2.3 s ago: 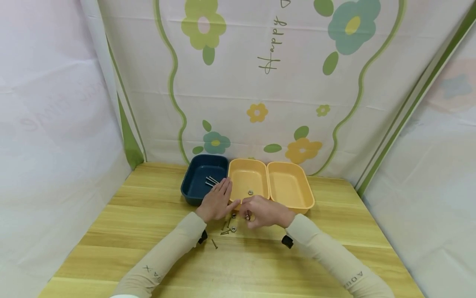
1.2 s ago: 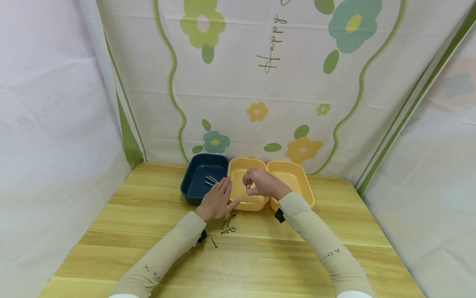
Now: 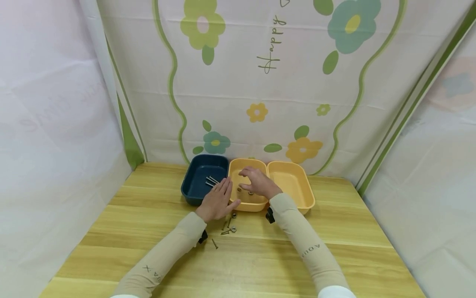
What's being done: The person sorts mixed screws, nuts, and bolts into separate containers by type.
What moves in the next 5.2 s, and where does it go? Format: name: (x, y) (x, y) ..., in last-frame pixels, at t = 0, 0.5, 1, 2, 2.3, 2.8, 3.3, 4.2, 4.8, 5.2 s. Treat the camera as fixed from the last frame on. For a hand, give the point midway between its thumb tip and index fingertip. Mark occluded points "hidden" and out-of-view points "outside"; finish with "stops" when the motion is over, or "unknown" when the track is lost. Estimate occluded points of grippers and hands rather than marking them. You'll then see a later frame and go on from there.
silver hex nut: (234, 216) (234, 216) (234, 216) (234, 216) (234, 216) (238, 223) (247, 223) (250, 199) (247, 190) (239, 197)
right hand: (239, 182) (241, 184) (243, 201) (234, 224) (232, 222) (235, 229) (243, 232) (247, 203) (245, 194) (240, 187)

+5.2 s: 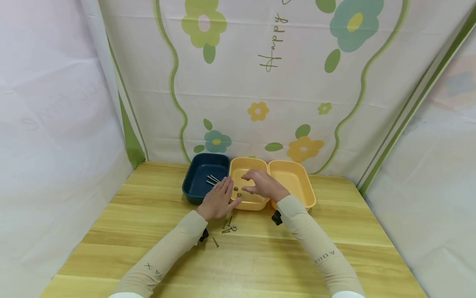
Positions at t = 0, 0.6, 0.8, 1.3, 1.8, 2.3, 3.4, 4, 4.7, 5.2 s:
silver hex nut: (234, 228) (234, 228) (234, 228) (234, 228) (234, 228) (234, 228) (241, 227) (248, 218) (255, 197) (253, 188)
right hand: (241, 186) (243, 191) (244, 196) (240, 209) (235, 221) (232, 231) (238, 236) (246, 224) (255, 200) (251, 191)

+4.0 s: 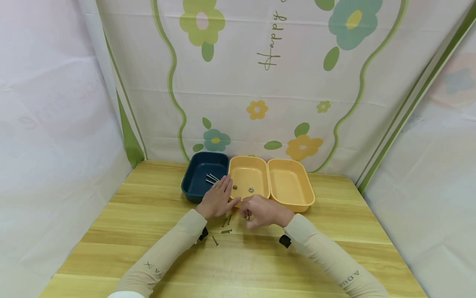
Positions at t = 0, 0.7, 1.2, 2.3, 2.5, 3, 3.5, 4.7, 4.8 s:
silver hex nut: (248, 216) (254, 195) (252, 186) (233, 192) stops
right hand: (245, 222) (254, 199) (251, 189) (250, 183) (255, 182) (278, 180) (298, 179) (304, 192) (303, 192)

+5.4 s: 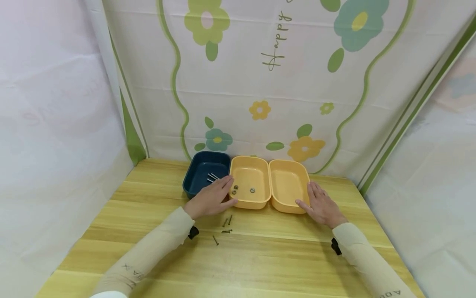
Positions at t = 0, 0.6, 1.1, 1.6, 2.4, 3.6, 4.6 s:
small dark screw: (216, 240) (216, 240) (216, 240) (216, 240) (217, 241) (237, 220) (267, 197)
left hand: (234, 191) (224, 213) (218, 235) (216, 244) (215, 246) (235, 225) (269, 201)

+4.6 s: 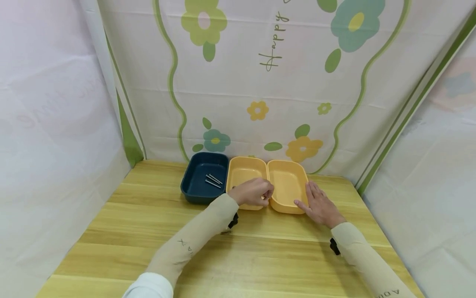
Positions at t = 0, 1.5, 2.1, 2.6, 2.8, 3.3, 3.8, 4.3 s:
small dark screw: (266, 198) (274, 188) stops
left hand: (268, 201) (281, 189) (258, 198) (234, 214) (229, 218) (225, 226) (225, 227) (218, 224)

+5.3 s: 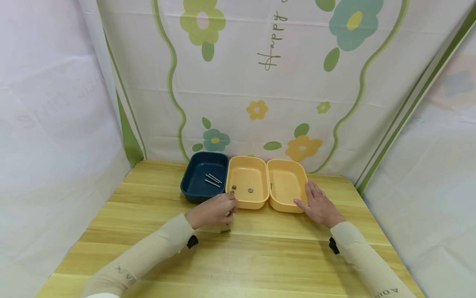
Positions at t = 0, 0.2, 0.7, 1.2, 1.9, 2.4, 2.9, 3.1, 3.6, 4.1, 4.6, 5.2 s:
small dark screw: (232, 214) (239, 210) (259, 202) (275, 193) (281, 188) (279, 195) stops
left hand: (232, 215) (238, 212) (257, 204) (272, 196) (279, 191) (281, 184) (262, 191) (255, 195) (234, 213) (225, 228) (224, 231) (225, 233)

